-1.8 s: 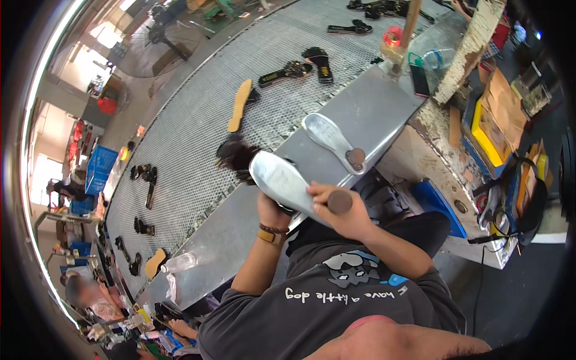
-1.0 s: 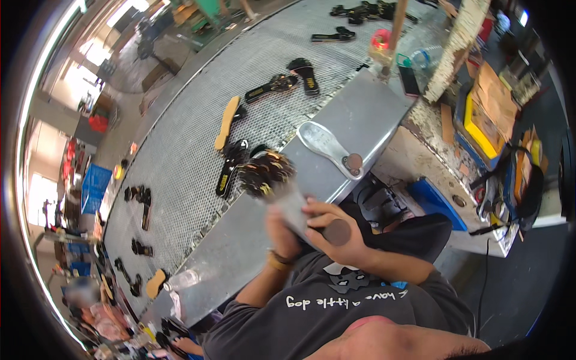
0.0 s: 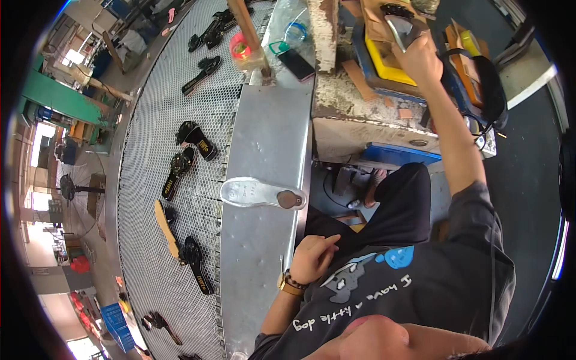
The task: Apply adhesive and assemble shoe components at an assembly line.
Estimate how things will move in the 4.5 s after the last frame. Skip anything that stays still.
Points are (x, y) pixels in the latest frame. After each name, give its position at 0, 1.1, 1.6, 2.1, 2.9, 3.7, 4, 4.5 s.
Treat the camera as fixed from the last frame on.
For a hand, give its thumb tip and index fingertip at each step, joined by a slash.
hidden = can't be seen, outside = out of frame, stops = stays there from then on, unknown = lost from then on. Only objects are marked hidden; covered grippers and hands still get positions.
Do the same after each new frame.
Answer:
silver metal shoe last with peg: (402, 31) (407, 18) (256, 235) (260, 145) stops
silver metal shoe last with peg: (263, 193) (263, 193) (263, 193) (263, 193) (291, 206) (407, 31) (402, 24) (415, 19)
black sandal with ruffled strap: (398, 16) (398, 8) (209, 243) (204, 271) (198, 309) stops
black ruffled sandal with tan sole: (167, 229) (201, 233) (268, 231) (191, 283) (253, 195) (396, 15) (382, 7) (392, 3)
black sandal with ruffled strap: (197, 140) (197, 140) (197, 140) (197, 140) (197, 140) (197, 140) (197, 140) (179, 177)
left hand: (329, 249)/(338, 237) (199, 237)/(218, 224) (243, 236)/(255, 217) (186, 272)/(186, 260) (277, 214)/(291, 203) (335, 214)/(344, 202) (169, 208)/(152, 205) (209, 177)/(198, 188)
right hand: (394, 47)/(423, 42) (411, 19)/(427, 22) (289, 226)/(283, 219) (290, 165)/(288, 146) (298, 239)/(303, 215) (400, 36)/(421, 35) (396, 32)/(429, 28) (415, 22)/(435, 25)

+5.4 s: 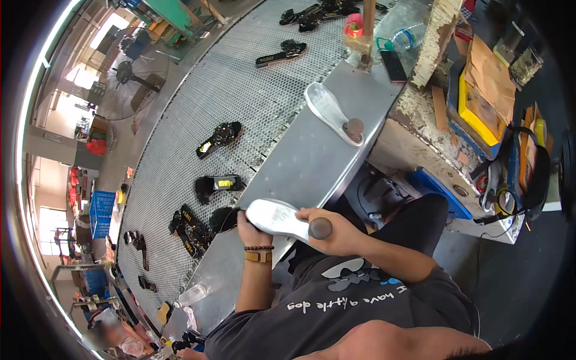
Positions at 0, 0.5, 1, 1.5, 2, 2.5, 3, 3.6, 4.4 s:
silver metal shoe last with peg: (284, 220) (345, 174) (493, 94) (495, 83) (496, 83) (395, 124) (300, 162) (303, 161) (305, 160)
black sandal with ruffled strap: (227, 220) (344, 140) (512, 80) (522, 76) (521, 76) (398, 73) (147, 223) stops
black sandal with ruffled strap: (219, 139) (219, 139) (219, 139) (219, 146) (242, 163) (332, 178) (230, 189) (224, 189) (228, 184)
left hand: (242, 209)/(255, 200) (358, 191)/(358, 174) (299, 153)/(308, 141) (208, 152)/(205, 135) (241, 169)/(232, 170) (321, 187)/(343, 182) (242, 188)/(243, 185) (247, 189)/(244, 184) (250, 184)/(245, 180)
right hand: (312, 237)/(303, 218) (350, 215)/(367, 186) (480, 98)/(497, 115) (485, 89)/(505, 99) (498, 80)/(510, 92) (400, 141)/(408, 137) (315, 184)/(314, 175) unknown

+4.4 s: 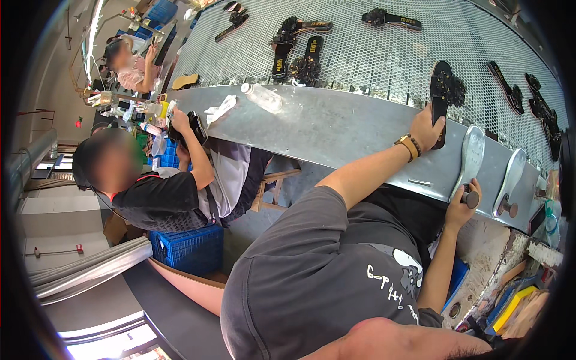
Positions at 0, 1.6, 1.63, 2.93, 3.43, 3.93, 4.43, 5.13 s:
black sandal with ruffled strap: (443, 99) (456, 107) (459, 108) (454, 107) (456, 109) (458, 111) (464, 116) (442, 103)
left hand: (441, 118)/(437, 109) (450, 128)/(444, 117) (450, 128)/(445, 117) (450, 128)/(445, 117) (451, 130)/(444, 119) (451, 131)/(444, 120) (456, 134)/(448, 123) (433, 117)/(435, 114)
right hand: (463, 187)/(470, 184) (461, 194)/(472, 191) (461, 194)/(472, 191) (459, 194)/(471, 189) (458, 194)/(470, 190) (458, 195)/(470, 191) (459, 195)/(471, 192) (492, 214)/(501, 214)

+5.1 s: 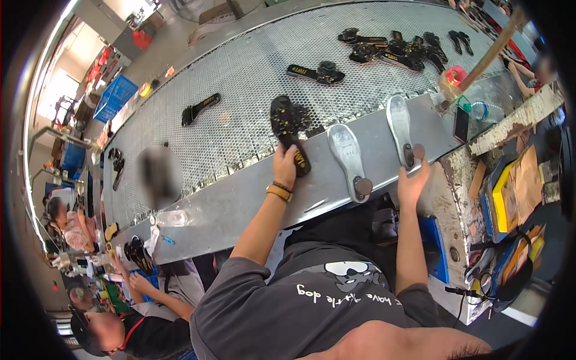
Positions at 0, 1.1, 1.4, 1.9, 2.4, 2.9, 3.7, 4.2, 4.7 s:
silver metal shoe last with peg: (400, 130) (491, 212) (524, 196) (529, 191) (535, 192) (535, 186) (374, 153) (392, 131) (392, 131)
silver metal shoe last with peg: (348, 162) (348, 162) (348, 162) (348, 162) (348, 162) (348, 162) (348, 162) (347, 158) (387, 177)
black sandal with ruffled strap: (290, 132) (496, 175) (541, 189) (531, 161) (533, 165) (537, 168) (308, 112) (218, 117) (218, 117)
black sandal with ruffled strap: (316, 73) (316, 73) (316, 73) (316, 73) (327, 102) (316, 101) (301, 144) (296, 166) (387, 157)
left hand: (293, 147)/(295, 142) (401, 279)/(434, 265) (389, 266)/(403, 268) (343, 102)/(347, 105) (316, 102)/(315, 99) (305, 121)/(305, 101) (306, 143)/(319, 139) (302, 173)/(299, 164) (376, 193)/(380, 185)
right hand: (407, 167)/(416, 159) (461, 229)/(476, 231) (508, 194)/(516, 213) (523, 190)/(530, 212) (525, 196)/(537, 208) (531, 185)/(536, 205) (395, 176)/(397, 173) (351, 194)/(358, 180) (374, 204)/(390, 200)

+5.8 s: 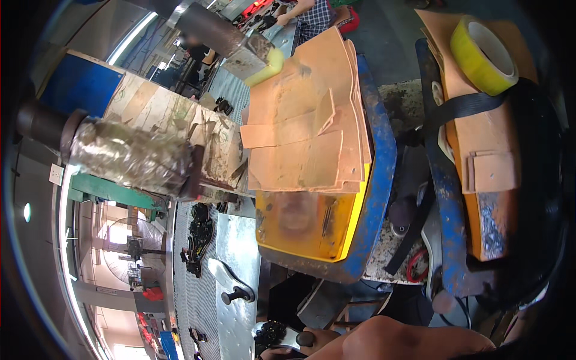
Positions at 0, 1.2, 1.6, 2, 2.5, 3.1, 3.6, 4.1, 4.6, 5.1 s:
silver metal shoe last with peg: (290, 337) (256, 334) (219, 315) (249, 213) (262, 172) (298, 120) (184, 303) (178, 342) (230, 234) (228, 180)
black sandal with ruffled strap: (270, 335) (221, 334) (153, 313) (146, 252) (156, 220) (189, 165) (135, 306) (140, 340) stops
black sandal with ruffled strap: (164, 275) (164, 275) (164, 275) (164, 275) (164, 275) (184, 276) (195, 352) (191, 330) (129, 280) (112, 265)
black sandal with ruffled strap: hidden hidden (173, 293) (173, 293) (173, 293) (173, 293) (173, 293) (173, 293) (173, 293) (191, 278)
left hand: (298, 313)/(299, 301) (263, 337)/(272, 320) (254, 342)/(244, 322) (258, 334)/(260, 332) (207, 266)/(202, 261) (211, 273)/(209, 266) (243, 341)/(263, 340) (240, 329)/(241, 317) (240, 330)/(246, 327) (196, 280)/(195, 293)
right hand: (302, 344)/(305, 338) (294, 358)/(295, 331) (267, 324)/(287, 301) (294, 213)/(350, 197) (295, 173)/(350, 150) (311, 109)/(358, 76) (237, 296)/(238, 288) (242, 345)/(236, 329) (280, 212)/(342, 205) (273, 169)/(315, 144)

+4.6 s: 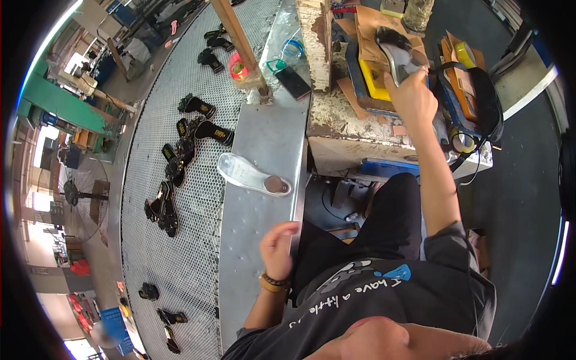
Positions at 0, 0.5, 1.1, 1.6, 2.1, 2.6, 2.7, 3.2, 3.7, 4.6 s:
silver metal shoe last with peg: (253, 175) (253, 175) (253, 175) (253, 175) (248, 177) (246, 255) (251, 247) (383, 70) (396, 46) (401, 37)
silver metal shoe last with peg: (401, 63) (398, 41) (397, 38) (250, 252) (261, 235) stops
black sandal with ruffled strap: (393, 43) (387, 22) (379, 24) (150, 306) stops
black sandal with ruffled strap: (168, 216) (161, 209) (204, 266) (244, 276) (212, 288) (195, 254) (213, 252) (373, 44) (387, 30) (394, 22)
black sandal with ruffled strap: (157, 202) (157, 202) (157, 202) (157, 202) (157, 202) (157, 202) (157, 202) (157, 202) (163, 234) (167, 251)
left hand: (287, 233)/(294, 226) (163, 214)/(158, 237) (198, 257)/(206, 247) (229, 262)/(238, 248) (208, 284)/(210, 269) (213, 250)/(216, 228) (238, 242)/(240, 218) (259, 209)/(247, 186) (182, 219)/(167, 218) (188, 248)/(184, 245)
right hand: (386, 76)/(419, 79) (386, 53)/(416, 50) (398, 39)/(410, 32) (280, 259)/(273, 252) (285, 184)/(279, 171) (284, 262)/(283, 260) (281, 265)/(279, 255) (376, 94)/(399, 91) (387, 62)/(416, 61) (403, 39)/(410, 36)

